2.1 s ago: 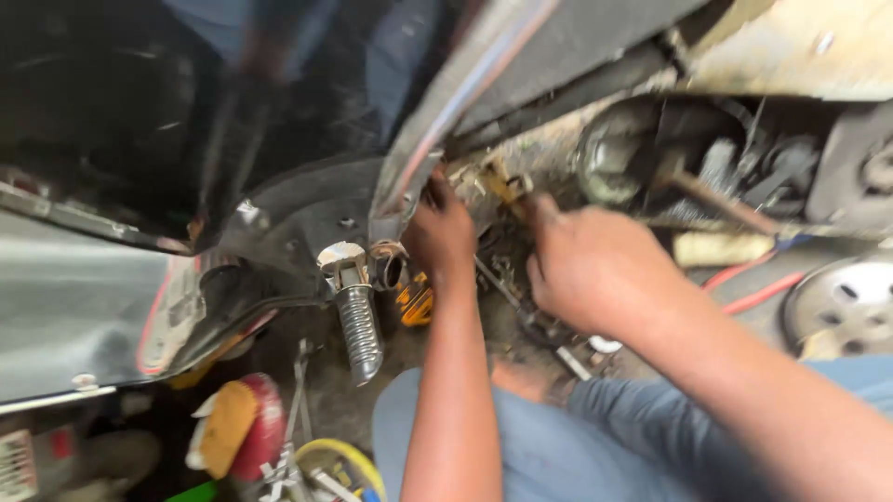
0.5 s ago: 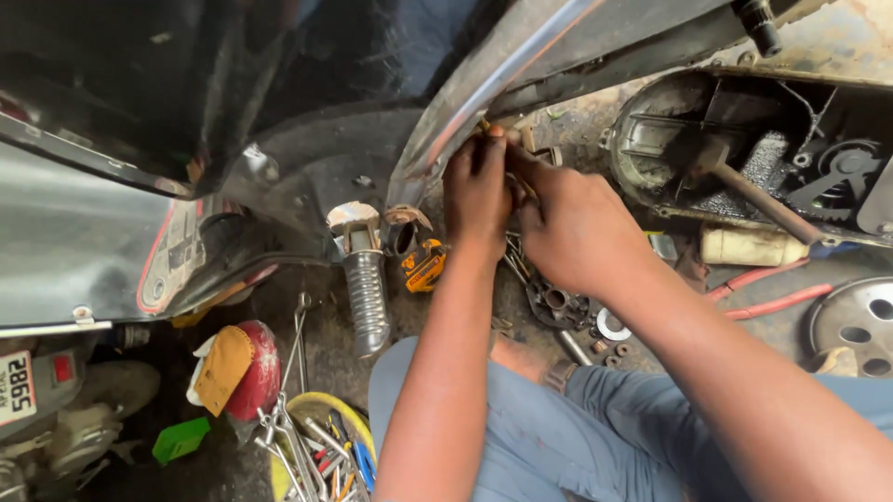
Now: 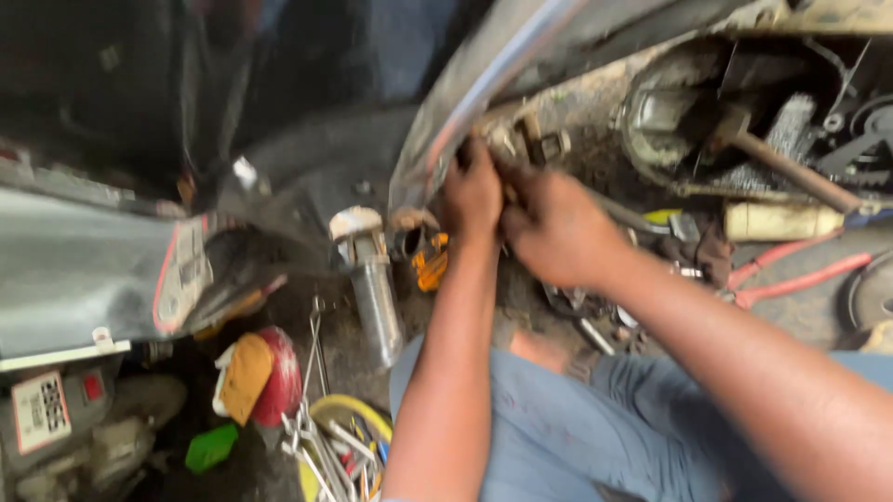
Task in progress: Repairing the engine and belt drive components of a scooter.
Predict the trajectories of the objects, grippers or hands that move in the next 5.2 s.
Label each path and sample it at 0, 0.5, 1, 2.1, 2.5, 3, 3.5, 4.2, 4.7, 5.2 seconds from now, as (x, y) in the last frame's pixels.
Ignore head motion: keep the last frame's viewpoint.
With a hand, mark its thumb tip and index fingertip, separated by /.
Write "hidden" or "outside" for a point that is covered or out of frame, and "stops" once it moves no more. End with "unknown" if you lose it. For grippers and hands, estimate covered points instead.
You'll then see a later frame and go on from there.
long yellow-shafted screwdriver: (508, 190) (534, 195) (498, 186) (510, 160) (517, 166) (513, 159) (509, 153) (541, 152) (516, 143) (493, 134)
brown cleaning rag: hidden hidden hidden hidden hidden hidden hidden hidden (482, 156) (497, 137)
left hand: (476, 143)/(462, 143) (488, 154)/(469, 151) (446, 138)/(442, 144) (460, 122)/(458, 118) (467, 152)/(464, 157) (498, 149)/(527, 141) (471, 152)/(466, 139) (488, 122)/(470, 102) (448, 128)/(427, 108) (467, 109)/(458, 96)
right hand: (510, 211)/(492, 147) (562, 227)/(523, 177) (520, 214)/(494, 154) (550, 241)/(528, 163) (557, 255)/(538, 163) (524, 213)/(529, 181) (509, 212)/(514, 134) (565, 217)/(552, 138) (500, 214)/(478, 162) (515, 198)/(495, 149)

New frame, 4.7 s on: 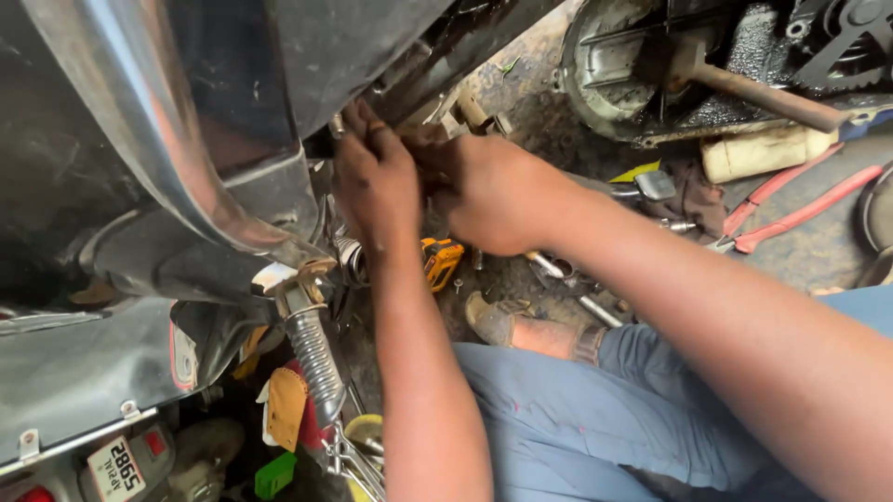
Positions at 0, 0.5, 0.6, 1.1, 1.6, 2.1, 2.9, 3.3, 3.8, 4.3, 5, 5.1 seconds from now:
long yellow-shafted screwdriver: (441, 119) (415, 114) (415, 113) (448, 133) (439, 138) (429, 159) (494, 120) (450, 134) (417, 170) (490, 67) (506, 103) (528, 111)
brown cleaning rag: (423, 138) (441, 113) (449, 107) (445, 133) (442, 121) (429, 131) (424, 155) (397, 122) (366, 144) (423, 134) (496, 146) (505, 141)
left hand: (376, 115)/(353, 97) (399, 89)/(392, 76) (402, 84)/(396, 82) (407, 97)/(388, 88) (405, 70)/(391, 74) (389, 104)/(371, 80) (414, 184)/(378, 163) (396, 145)/(364, 123) (420, 152)/(357, 115) (457, 136)/(392, 118) (433, 130)/(453, 120) (445, 98)/(464, 94)
right hand: (438, 201)/(407, 148) (453, 180)/(424, 130) (452, 177)/(427, 120) (462, 155)/(432, 116) (454, 158)/(422, 113) (442, 175)/(420, 144) (512, 153)/(522, 126) (511, 200)/(500, 176) (465, 226)/(454, 198) (561, 153)/(569, 130) (584, 166)/(560, 126) (608, 153)/(569, 120)

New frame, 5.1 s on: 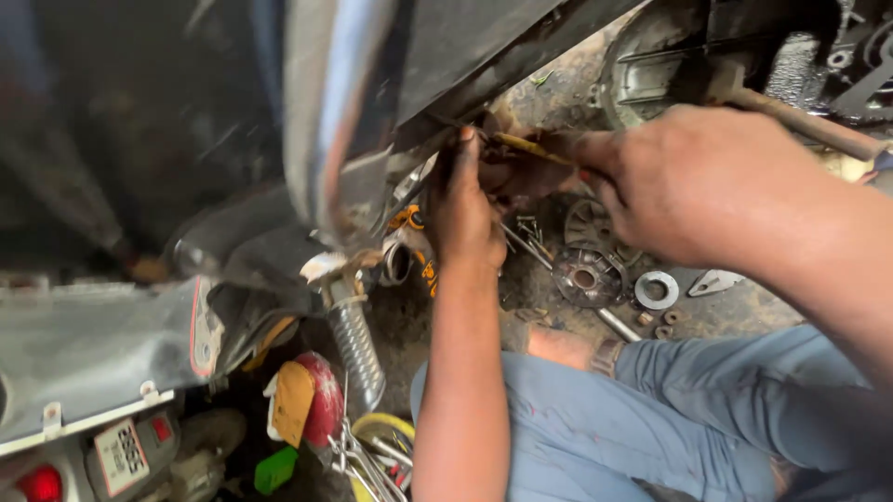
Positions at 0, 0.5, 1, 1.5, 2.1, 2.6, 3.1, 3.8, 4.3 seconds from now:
long yellow-shafted screwdriver: (537, 149) (571, 114) (565, 73) (579, 87) (579, 93) (554, 109) (557, 121) (563, 115) (535, 126)
brown cleaning rag: (519, 170) (552, 137) (530, 112) (544, 124) (542, 130) (520, 137) (522, 150) (562, 143) (540, 148)
left hand: (464, 133)/(481, 127) (498, 103)/(519, 88) (451, 106)/(479, 84) (468, 122)/(482, 103) (464, 129)/(483, 106) (446, 140)/(469, 117) (445, 152)/(462, 131) (501, 117)/(531, 113) (462, 131)/(488, 107)
right hand: (609, 188)/(575, 156) (651, 142)/(612, 116) (672, 54)/(631, 42) (695, 67)/(645, 61) (678, 76)/(630, 71) (655, 98)/(609, 84) (651, 107)/(609, 95) (664, 128)/(579, 101) (636, 157)/(584, 130)

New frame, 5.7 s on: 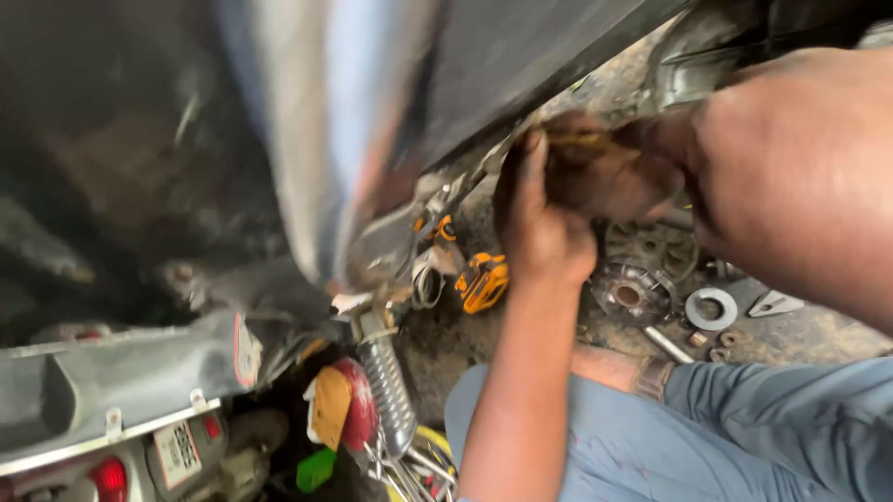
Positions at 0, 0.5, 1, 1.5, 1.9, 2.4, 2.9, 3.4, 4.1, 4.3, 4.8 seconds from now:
long yellow-shafted screwdriver: (589, 139) (581, 136) (665, 154) (565, 349) (676, 362) (840, 382) (612, 440) (751, 376) (718, 367) (710, 365) (738, 375)
brown cleaning rag: (603, 174) (583, 155) (530, 325) (511, 383) (503, 330) (590, 279) (573, 281) (567, 247) (427, 207) (483, 162) (487, 145)
left hand: (524, 144)/(538, 126) (516, 125)/(538, 107) (488, 287)/(486, 269) (502, 333)/(502, 317) (477, 298)/(497, 286) (564, 243)/(580, 238) (559, 241)/(534, 218) (517, 211)/(527, 195) (477, 239)/(392, 204) (524, 174)/(432, 143) (535, 150)/(453, 133)
right hand: (696, 202)/(648, 165) (688, 218)/(636, 149) (775, 221)/(749, 165) (604, 392)/(583, 345) (578, 304)/(594, 281) (862, 476)/(855, 409) outside/(653, 466) (792, 465)/(826, 409) (738, 436)/(764, 401) (735, 442)/(765, 407) (767, 454)/(765, 427)

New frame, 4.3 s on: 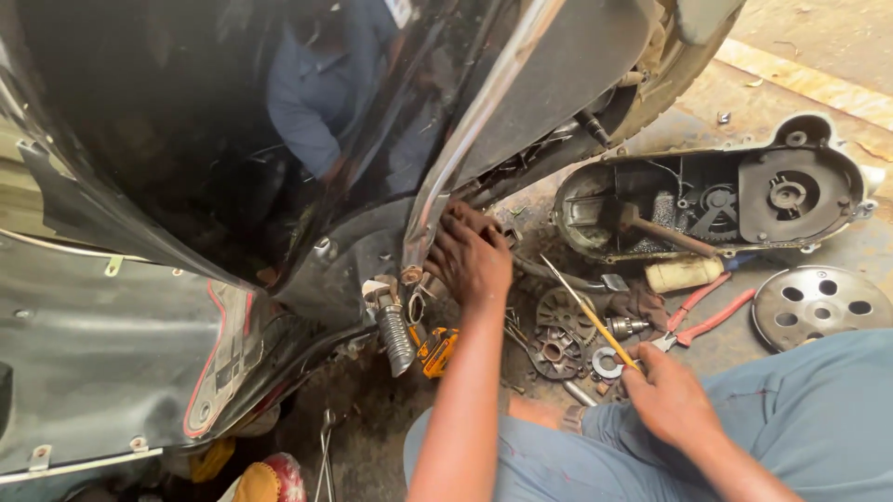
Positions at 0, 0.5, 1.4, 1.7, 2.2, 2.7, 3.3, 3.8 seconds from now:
brown cleaning rag: (470, 223) (467, 218) (491, 203) (505, 191) (521, 207) stops
left hand: (494, 229)/(440, 214) (495, 220)/(446, 212) (534, 188)/(498, 182) (563, 191)/(530, 155) (524, 214)/(481, 194) (513, 207)/(461, 202) (532, 217)/(483, 196) (514, 198)/(466, 184)
right hand: (628, 370)/(638, 353) (643, 368)/(640, 362) (641, 377)/(639, 367) (637, 375)/(639, 362) (630, 371)/(635, 364) (630, 369)/(626, 363) (620, 376)/(616, 369) (631, 378)/(629, 372)

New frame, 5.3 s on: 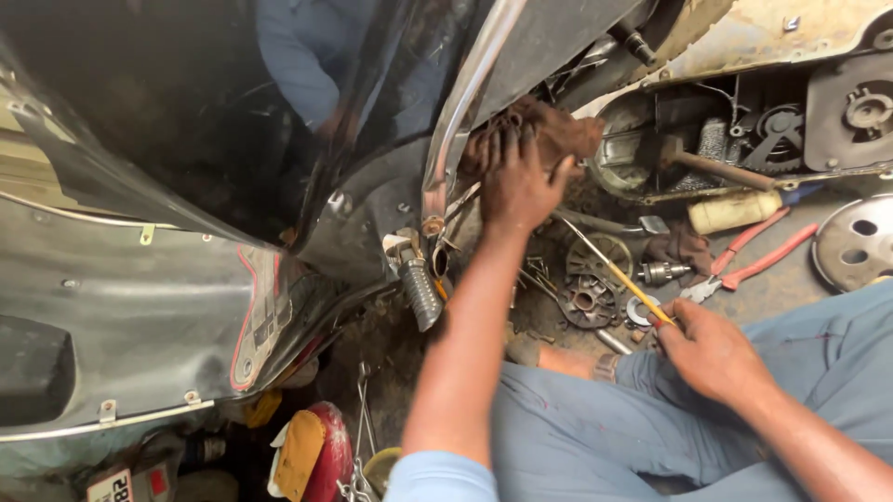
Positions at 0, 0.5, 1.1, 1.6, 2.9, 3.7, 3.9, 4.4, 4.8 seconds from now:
long yellow-shafted screwdriver: (646, 301) (643, 298) (642, 281) (646, 290) (641, 277) (645, 280) (649, 294) (610, 314) (610, 314)
brown cleaning rag: (551, 134) (533, 135) (525, 137) (531, 131) (490, 142) (498, 160) (503, 162) (522, 152) (522, 152)
left hand: (563, 158)/(518, 122) (533, 152)/(475, 119) (527, 160)/(479, 155) (570, 129)/(525, 164) (468, 171)/(451, 161) (480, 200)/(453, 164) (484, 193)/(457, 164) (517, 344)/(486, 293) (495, 300)/(494, 267)
right hand: (662, 328)/(665, 320) (662, 325)/(665, 319) (667, 316)/(671, 304) (670, 322)/(671, 313) (671, 313)/(670, 310) (674, 317)/(671, 306) (676, 325)/(682, 309) (521, 240)/(514, 185) (471, 244)/(456, 188)

